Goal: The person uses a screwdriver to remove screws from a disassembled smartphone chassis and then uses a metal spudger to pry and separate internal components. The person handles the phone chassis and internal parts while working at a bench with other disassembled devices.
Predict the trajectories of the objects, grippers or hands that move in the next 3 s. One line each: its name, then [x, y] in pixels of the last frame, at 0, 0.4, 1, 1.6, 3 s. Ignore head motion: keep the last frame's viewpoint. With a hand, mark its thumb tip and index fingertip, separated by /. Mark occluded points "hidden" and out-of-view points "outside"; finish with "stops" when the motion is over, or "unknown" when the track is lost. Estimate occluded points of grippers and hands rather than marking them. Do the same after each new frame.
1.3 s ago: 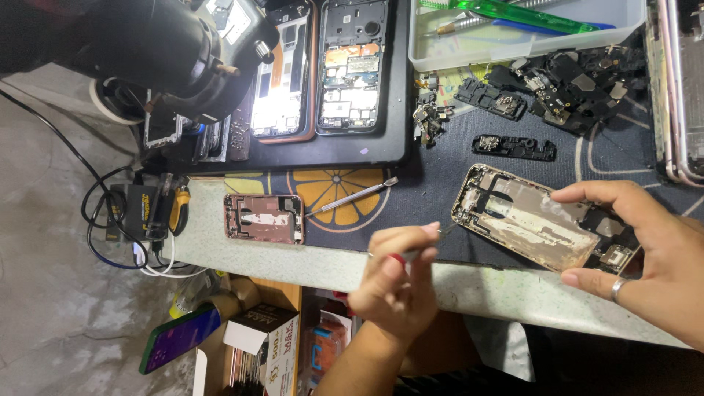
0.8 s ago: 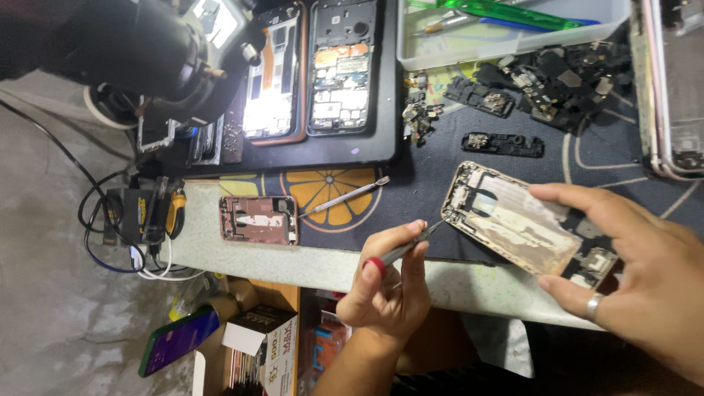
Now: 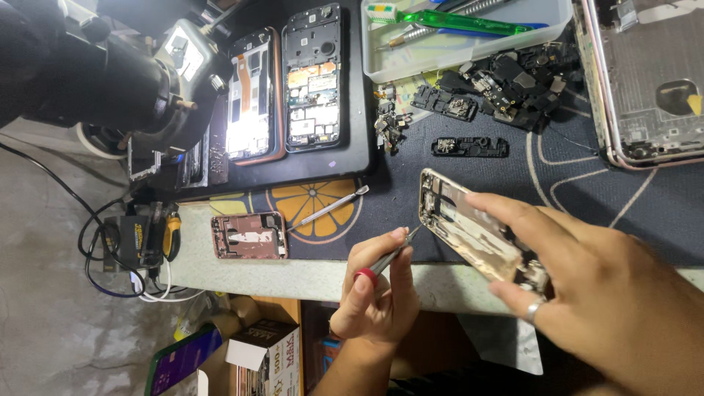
gold smartphone chassis: [482, 233] [504, 221] stops
red-capped precision screwdriver: [386, 259] [386, 252] [402, 187] [422, 178] [422, 177]
left hand: [405, 251]/[360, 277] [406, 251]/[351, 266] [420, 196]/[386, 158] [437, 186]/[422, 145] [438, 184]/[423, 142]
right hand: [497, 289]/[478, 198] [527, 253]/[524, 197] [527, 250]/[538, 208] stops

